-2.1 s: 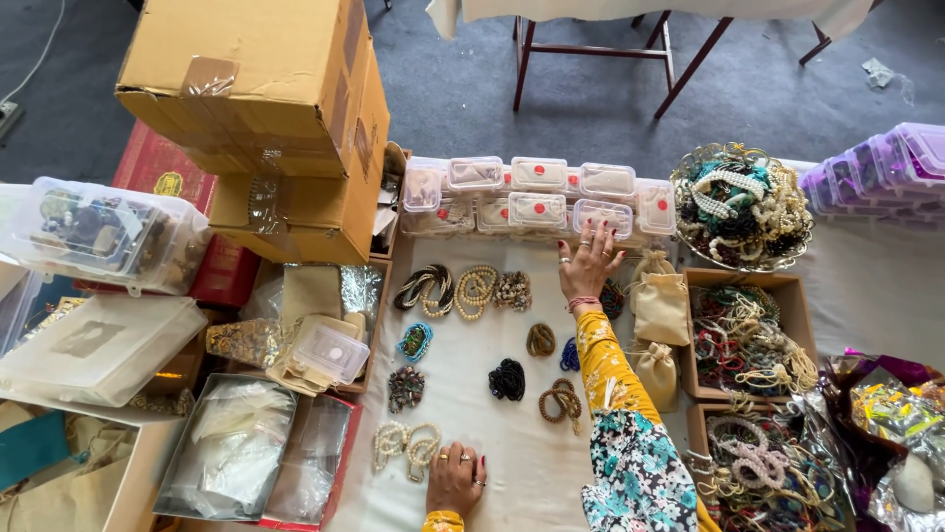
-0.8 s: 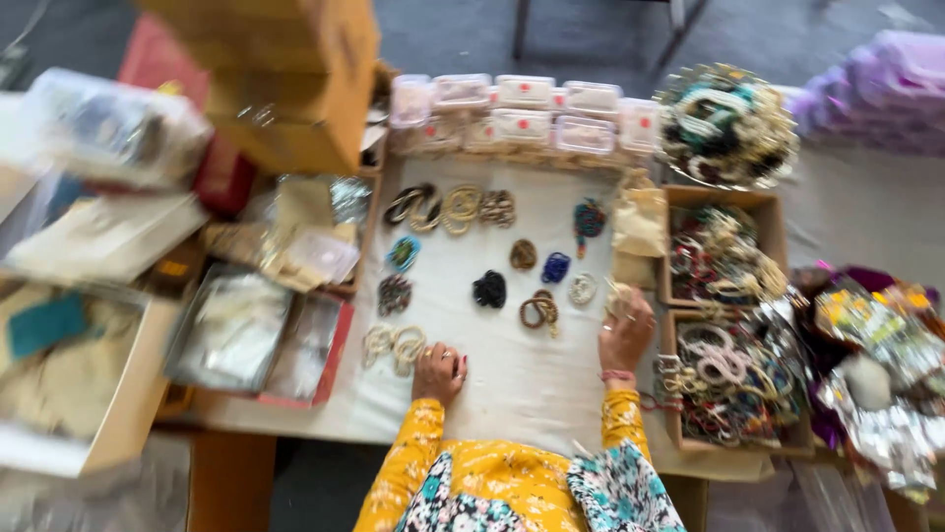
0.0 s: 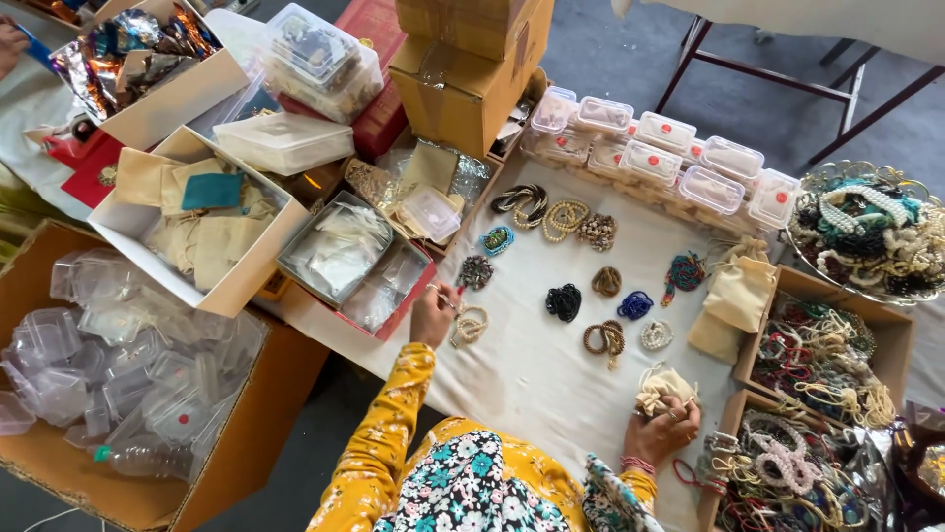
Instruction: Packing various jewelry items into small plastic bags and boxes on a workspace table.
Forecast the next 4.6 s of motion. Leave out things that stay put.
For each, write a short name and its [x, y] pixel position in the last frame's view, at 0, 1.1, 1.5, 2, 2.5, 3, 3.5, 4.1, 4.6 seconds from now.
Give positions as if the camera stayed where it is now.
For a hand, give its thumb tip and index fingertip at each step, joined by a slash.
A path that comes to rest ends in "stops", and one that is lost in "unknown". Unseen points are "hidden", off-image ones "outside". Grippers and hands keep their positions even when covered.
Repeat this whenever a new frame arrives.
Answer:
small clear plastic box with red sticker: [430, 213] [526, 301] [561, 360] [566, 364] [570, 367] [568, 369] [564, 361] stops
left hand: [462, 294]/[456, 296] [489, 303]/[475, 274] [533, 351]/[544, 332] [556, 381]/[560, 343] [564, 372]/[557, 346] [572, 340]/[547, 332] [542, 329]/[528, 325] [540, 348]/[535, 332] [543, 365]/[542, 331]
right hand: [645, 401]/[668, 398] [615, 395]/[657, 392] [560, 392]/[577, 364] [567, 390]/[583, 366] [570, 387]/[590, 366] [564, 392]/[603, 360] [565, 389]/[596, 358] stops

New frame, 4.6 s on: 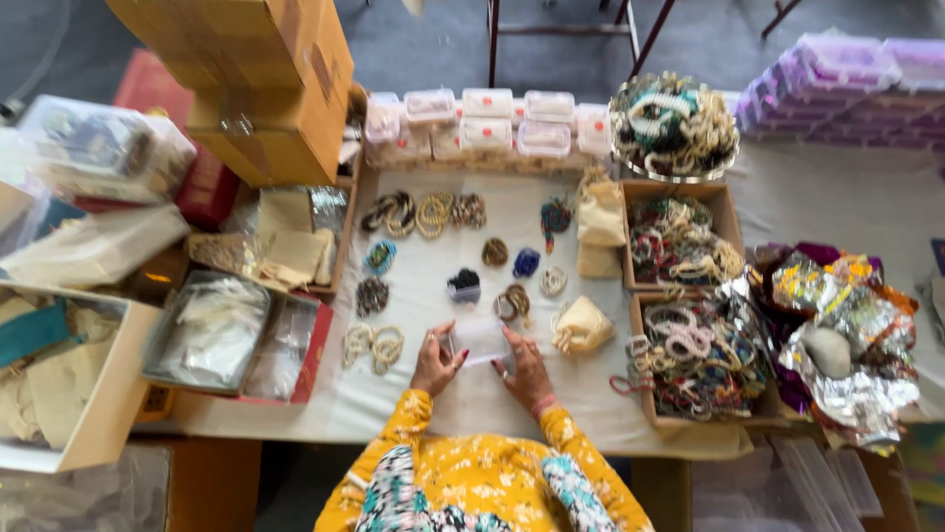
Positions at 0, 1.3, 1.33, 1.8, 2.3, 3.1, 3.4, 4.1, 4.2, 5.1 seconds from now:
small clear plastic box with red sticker: [478, 337] [466, 329] [466, 331] [464, 320] stops
cream drawstring pouch: [582, 327] [544, 338] [530, 340] [472, 348] [472, 356] [471, 365] [474, 359] [469, 357] [473, 360] [478, 368]
left hand: [465, 352]/[452, 322] [470, 363]/[446, 324] [471, 360]/[445, 324] [477, 359]/[476, 351] [480, 371]/[476, 352] [480, 382]/[487, 358] [477, 366]/[485, 360] [459, 352]/[476, 357] [461, 354]/[479, 357] [487, 380]/[484, 362]
right hand: [495, 361]/[504, 326] [566, 340]/[563, 330] [556, 341]/[551, 332] [505, 350]/[521, 323] [483, 370]/[498, 326] [489, 366]/[483, 359] [500, 358]/[487, 347] [490, 375]/[483, 366] [493, 373]/[487, 360] [492, 371]/[490, 353]

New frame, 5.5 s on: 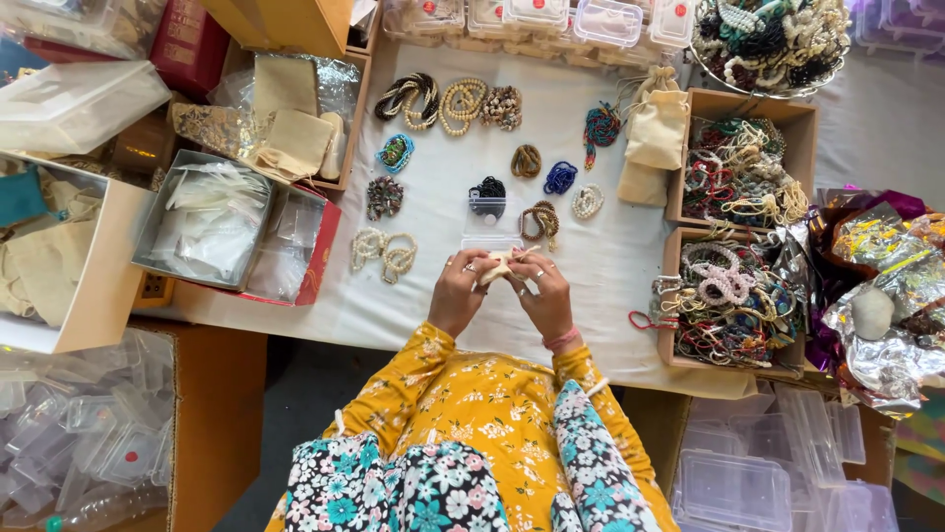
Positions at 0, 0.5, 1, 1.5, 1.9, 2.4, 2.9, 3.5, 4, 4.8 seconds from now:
cream drawstring pouch: [496, 267] [492, 247] [488, 257] [491, 258] [487, 259] [487, 251] [493, 256] [490, 258] [500, 258] [490, 258]
left hand: [488, 284]/[494, 264] [479, 263]/[484, 252] [475, 257]/[473, 252] [477, 250]/[454, 239] [475, 248]/[458, 241] [470, 256]/[467, 243] [491, 278]/[488, 241] [492, 284]/[494, 252] [492, 283]/[496, 252] [494, 283]/[507, 251]
right hand: [507, 277]/[511, 265] [502, 263]/[502, 254] [498, 258]/[503, 250] [504, 245]/[513, 244] [501, 255]/[505, 242] [491, 267]/[497, 243] [493, 267]/[496, 242] [501, 272]/[509, 252] [540, 233]/[543, 207] [508, 285]/[514, 253]

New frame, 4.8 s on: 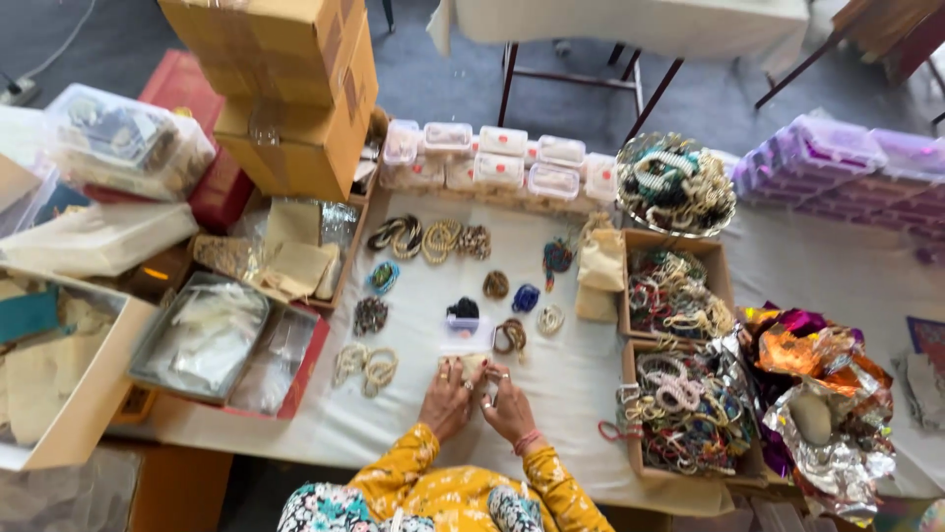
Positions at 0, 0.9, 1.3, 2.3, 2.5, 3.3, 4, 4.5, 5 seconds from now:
small clear plastic box with red sticker: [465, 361] [455, 370] [462, 373] [468, 382] stops
left hand: [472, 393]/[483, 360] [466, 401]/[466, 388] [444, 366]/[446, 360] [464, 392]/[468, 366] [460, 390]/[468, 365] [466, 394]/[470, 366] [467, 395]/[469, 368] [466, 401]/[474, 371] [462, 394]/[472, 370]
right hand: [485, 393]/[489, 363] [468, 378]/[470, 359] [468, 396]/[471, 370] [479, 393]/[476, 371] [478, 391]/[475, 372] [479, 390]/[476, 373] [482, 394]/[475, 375] stops

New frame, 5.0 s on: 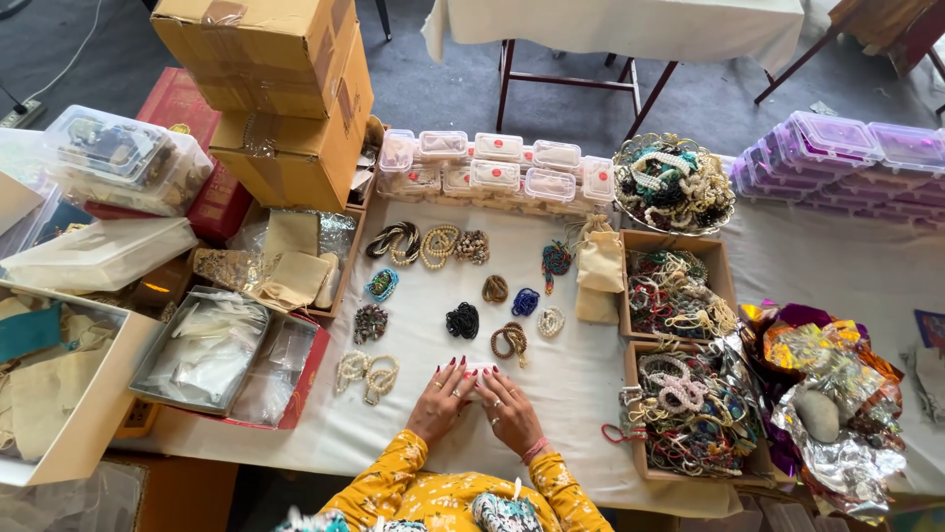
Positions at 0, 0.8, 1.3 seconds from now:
left hand: [466, 397]/[475, 373] [469, 399]/[470, 373] [473, 395]/[456, 373]
right hand: [489, 403]/[479, 384] [487, 399]/[492, 373] [494, 398]/[498, 372]

